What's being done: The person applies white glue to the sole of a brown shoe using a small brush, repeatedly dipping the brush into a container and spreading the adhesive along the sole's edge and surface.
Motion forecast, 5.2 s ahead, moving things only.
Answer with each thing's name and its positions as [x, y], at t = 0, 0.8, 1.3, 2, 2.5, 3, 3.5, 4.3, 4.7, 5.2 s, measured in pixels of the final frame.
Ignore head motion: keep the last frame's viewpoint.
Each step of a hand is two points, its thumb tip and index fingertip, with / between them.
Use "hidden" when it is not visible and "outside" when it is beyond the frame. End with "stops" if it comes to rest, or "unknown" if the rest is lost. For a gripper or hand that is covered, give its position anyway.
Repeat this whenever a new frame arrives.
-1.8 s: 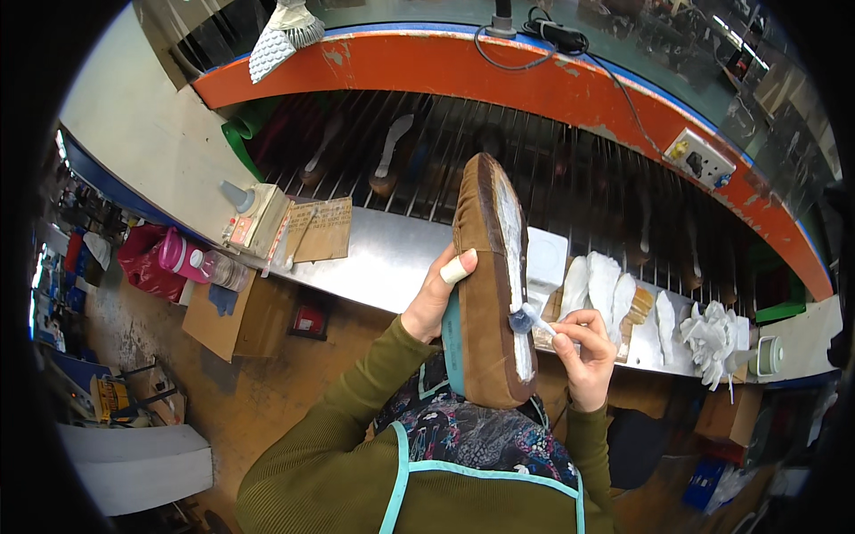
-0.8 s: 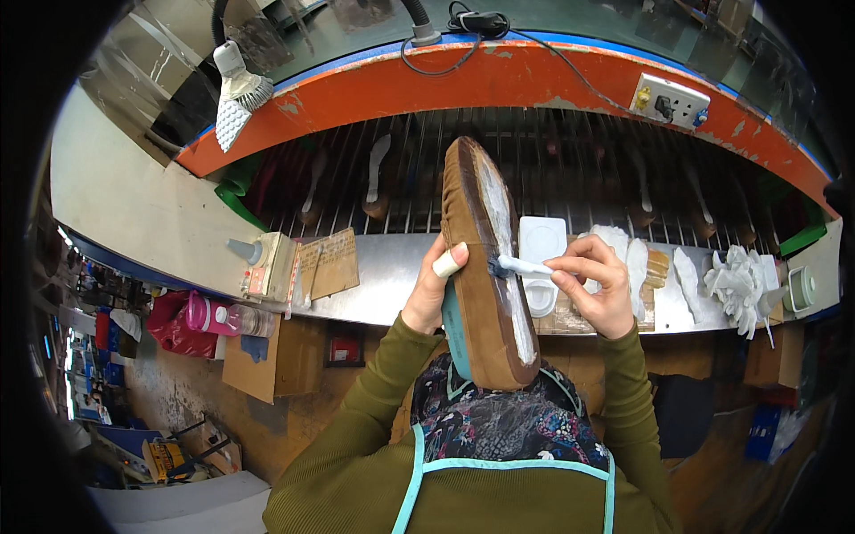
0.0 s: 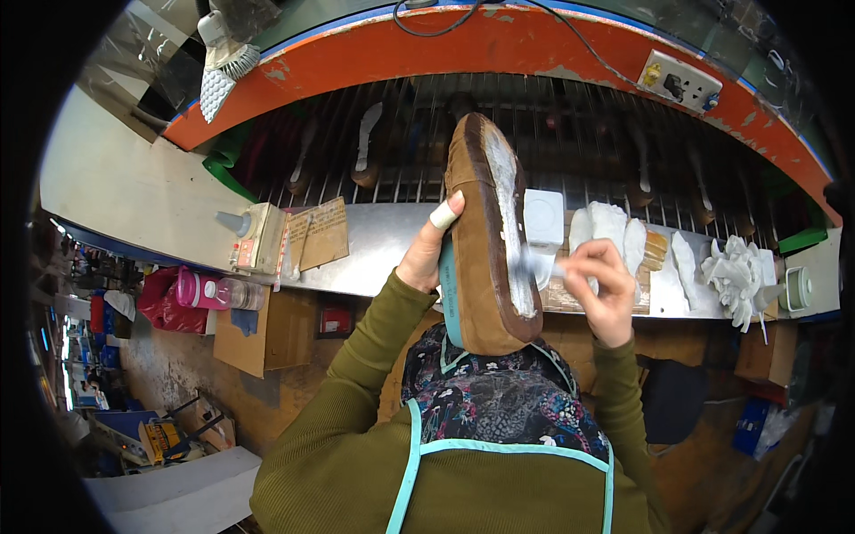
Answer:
brown suede shoe on a teal last: [489, 236] [489, 251] [492, 246] [512, 272] [521, 340] [511, 352] [513, 353] [518, 349] [518, 349] [480, 254]
small white glue brush: [548, 267] [546, 271] [563, 285] [565, 262] [520, 307] [498, 285] [523, 310] [509, 291] [512, 293] [530, 297]
left hand: [455, 190]/[491, 191] [463, 211]/[482, 206] [464, 193]/[494, 200] [504, 210]/[545, 224] [539, 363]/[561, 348] [524, 384]/[551, 367] [527, 393]/[555, 380] [529, 412]/[561, 400] [525, 406]/[559, 397] [432, 225]/[502, 229]
right hand: [563, 274]/[562, 264] [567, 286]/[565, 274] [578, 295]/[576, 282] [577, 270]/[576, 252] [526, 303]/[515, 287] [514, 289]/[505, 278] [535, 305]/[525, 291] [528, 293]/[520, 279] [533, 296]/[525, 283] [563, 305]/[560, 290]

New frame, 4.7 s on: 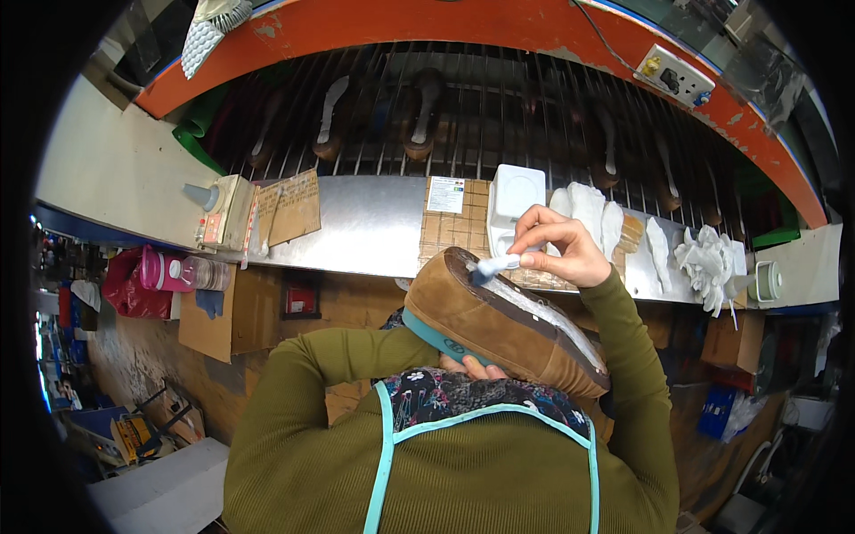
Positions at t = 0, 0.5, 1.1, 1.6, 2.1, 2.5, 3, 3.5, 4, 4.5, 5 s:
brown suede shoe on a teal last: [505, 323] [467, 225] [445, 199] [393, 211] [396, 213] [439, 214] [437, 215] [441, 212] [429, 223] [394, 226] [330, 254]
small white glue brush: [501, 264] [522, 268] [481, 247] [535, 254] [528, 265] [487, 153] [495, 125] [504, 113] [476, 190] [531, 265] [534, 269]
left hand: [517, 381]/[544, 372] [421, 192]/[489, 200] [389, 170]/[450, 162] [330, 201]/[395, 183] [340, 202]/[391, 180] [382, 197]/[443, 179] [379, 197]/[449, 179] [387, 190]/[450, 177] [378, 197]/[431, 188] [344, 214]/[392, 201] [293, 255]/[335, 236]
right hand: [522, 269]/[515, 255] [556, 278]/[554, 262] [508, 256]/[509, 243] [547, 263]/[549, 261] [539, 267]/[539, 271] [521, 172]/[520, 161] [526, 145]/[528, 134] [532, 137]/[534, 128] [501, 205]/[504, 200] [543, 274]/[546, 271] [565, 231]/[565, 229]

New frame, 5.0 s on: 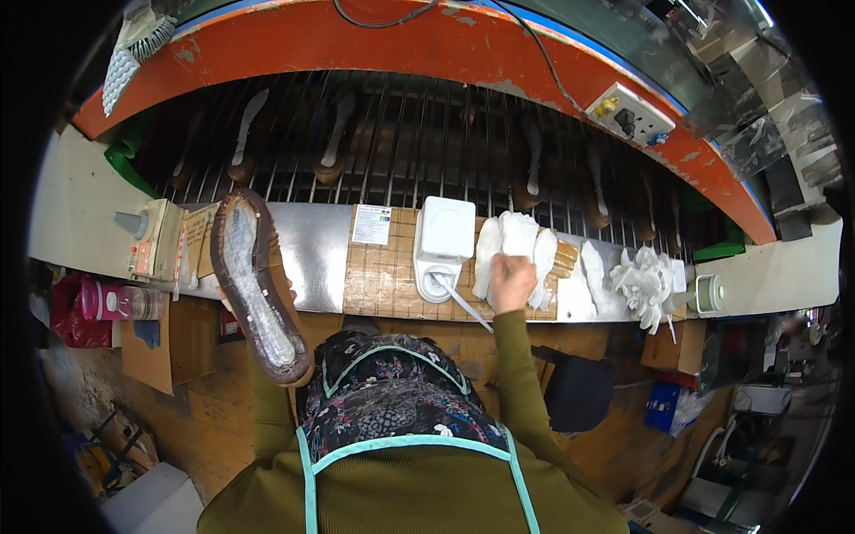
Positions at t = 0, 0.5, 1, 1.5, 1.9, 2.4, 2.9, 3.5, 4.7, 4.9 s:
brown suede shoe on a teal last: [258, 287] [250, 286] [278, 266] [393, 235] [405, 256] [391, 249] [388, 253] [392, 266] stops
white sole-shaped filler pad: [518, 240] [518, 247] [523, 294] [463, 392] [443, 328] [399, 263] [396, 254] [394, 264] [385, 264] [382, 264]
left hand: [222, 289]/[262, 267] [216, 296]/[253, 271] [239, 264]/[279, 242] [331, 214]/[404, 195] [347, 235]/[422, 196] [329, 234]/[396, 199] [322, 242]/[389, 200] [327, 248]/[397, 219] [326, 232]/[400, 201] [327, 230]/[399, 204]
right hand: [496, 261]/[496, 259] [519, 229]/[525, 231] [517, 316]/[519, 310] [466, 344]/[474, 326] [453, 222]/[454, 208] [413, 163]/[422, 157] [400, 174]/[414, 165] [434, 176]/[455, 162] [405, 323]/[394, 257] [401, 377]/[380, 314]

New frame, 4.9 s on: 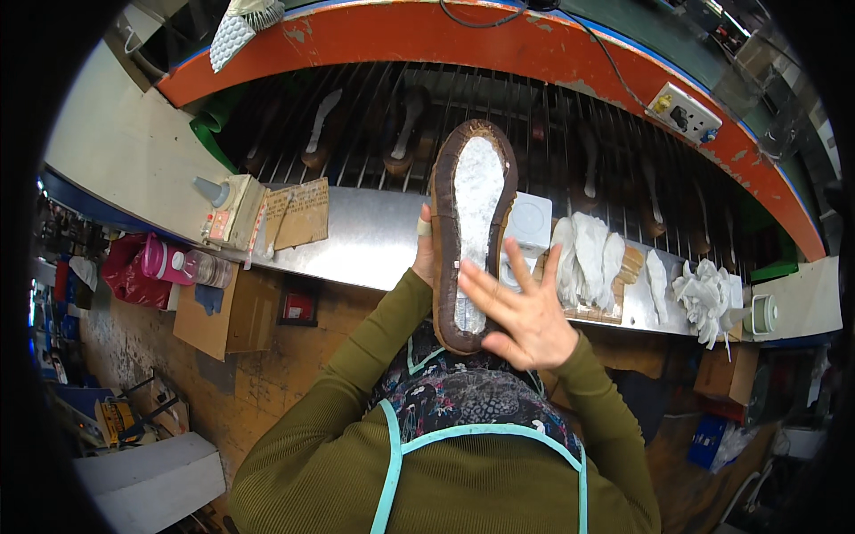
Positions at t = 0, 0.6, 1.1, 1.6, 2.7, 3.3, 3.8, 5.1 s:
brown suede shoe on a teal last: [470, 236] [475, 231] [417, 232] [446, 226] [466, 251] [489, 241] [514, 226] [442, 113]
small white glue brush: [536, 287] [536, 287] [531, 281] [533, 294] [506, 302] [505, 288] [551, 169] [538, 304]
white sole-shaped filler pad: [476, 216] [470, 224] [419, 221] [449, 220] [478, 222] [493, 215] [496, 226] [457, 162]
left hand: [418, 199]/[482, 188] [416, 213]/[462, 208] [363, 219]/[416, 208] [395, 206]/[445, 206] [425, 202]/[488, 202] [437, 195]/[493, 198] [440, 210]/[487, 211] [402, 190]/[434, 182]
right hand: [478, 336]/[464, 275] [528, 185]/[536, 152] [543, 297]/[540, 282] [545, 302]/[541, 307] [539, 301]/[540, 289] [539, 305]/[541, 291] [568, 199]/[571, 189] [480, 265]/[497, 233]

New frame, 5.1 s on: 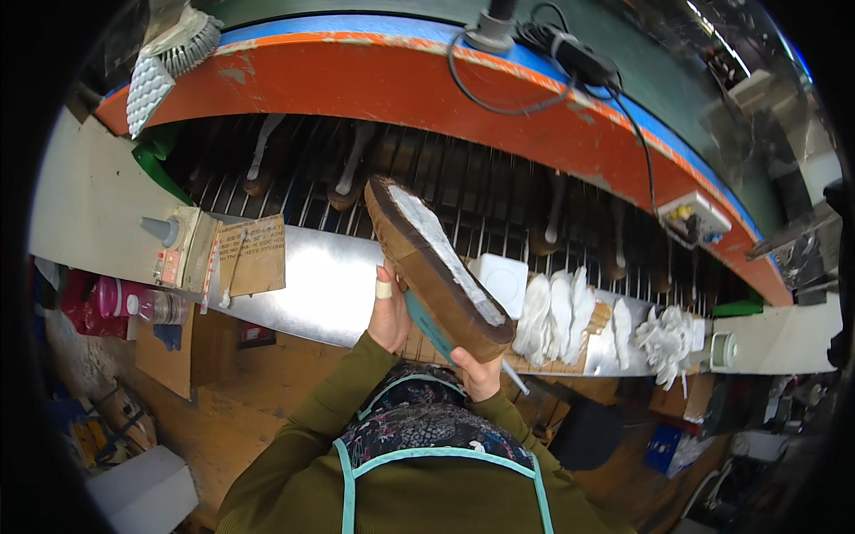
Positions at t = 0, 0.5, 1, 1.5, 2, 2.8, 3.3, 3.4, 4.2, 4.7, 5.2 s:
brown suede shoe on a teal last: [438, 271] [471, 181] [447, 195] [443, 186] stops
small white glue brush: [516, 378] [516, 378] [516, 378] [516, 378] [516, 378] [493, 346] [500, 343] [498, 338] [502, 344] [510, 428] [527, 342]
white sole-shaped filler pad: [436, 243] hidden hidden hidden hidden [475, 240] [475, 240] [475, 240] [475, 240] hidden hidden
brown suede shoe on a teal last: [549, 218] [549, 218] [549, 218] [534, 223] [536, 225] [368, 440] [284, 390] [295, 404] [429, 449] outside outside
left hand: [370, 266]/[404, 242] [355, 335]/[332, 302] [342, 329]/[318, 305] [344, 319]/[320, 295] [378, 325]/[360, 283] [321, 450]/[307, 331] [301, 393]/[249, 310] [324, 379]/[261, 310] [382, 330]/[344, 272] [437, 333]/[423, 336] [441, 361]/[435, 372]
right hand: [453, 353]/[471, 308] [517, 198]/[514, 192] [456, 219]/[472, 209] [516, 232]/[528, 226] [528, 200]/[522, 205] [499, 356]/[506, 348] [510, 350]/[510, 343] [509, 345]/[508, 338] [510, 349]/[508, 347] [517, 417]/[524, 404] [533, 338]/[538, 321]

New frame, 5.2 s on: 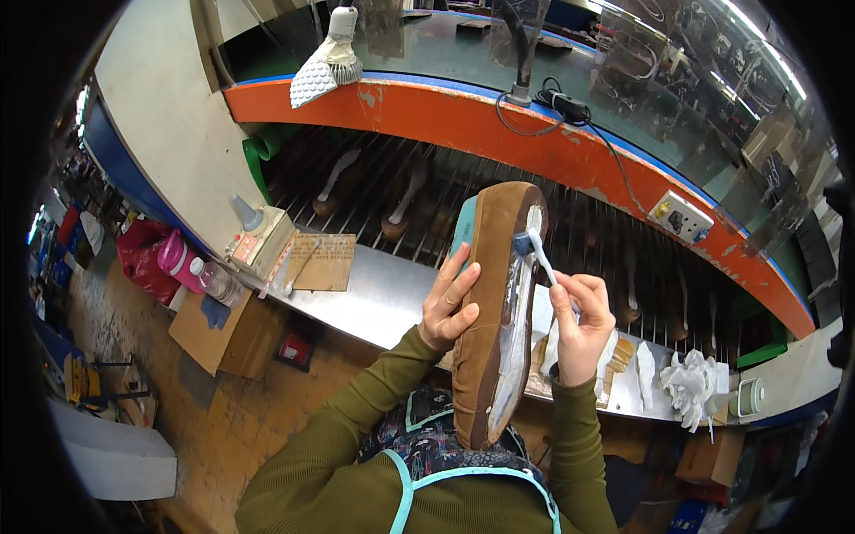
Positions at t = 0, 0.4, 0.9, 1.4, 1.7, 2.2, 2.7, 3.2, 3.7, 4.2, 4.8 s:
small white glue brush: [542, 256] [552, 243] [533, 293] [524, 325] [518, 342] [531, 303] [531, 377] [525, 343] [529, 345] [543, 352] [542, 331]
left hand: [481, 305]/[477, 292] [476, 299]/[472, 286] [473, 293]/[470, 284] [475, 285]/[472, 275] [476, 283]/[472, 266] [483, 290]/[469, 261] [485, 290]/[470, 259] [494, 295]/[476, 260] [489, 287]/[478, 251] [491, 289]/[482, 241] [513, 322]/[503, 261]
right hand: [552, 289]/[555, 275] [562, 263]/[567, 248] [547, 307]/[548, 292] [543, 332]/[545, 318] [542, 346]/[543, 332] [548, 329]/[548, 316] [541, 391]/[540, 380] [542, 362]/[546, 348] [552, 358]/[551, 342] [561, 363]/[559, 348] [555, 338]/[554, 321]

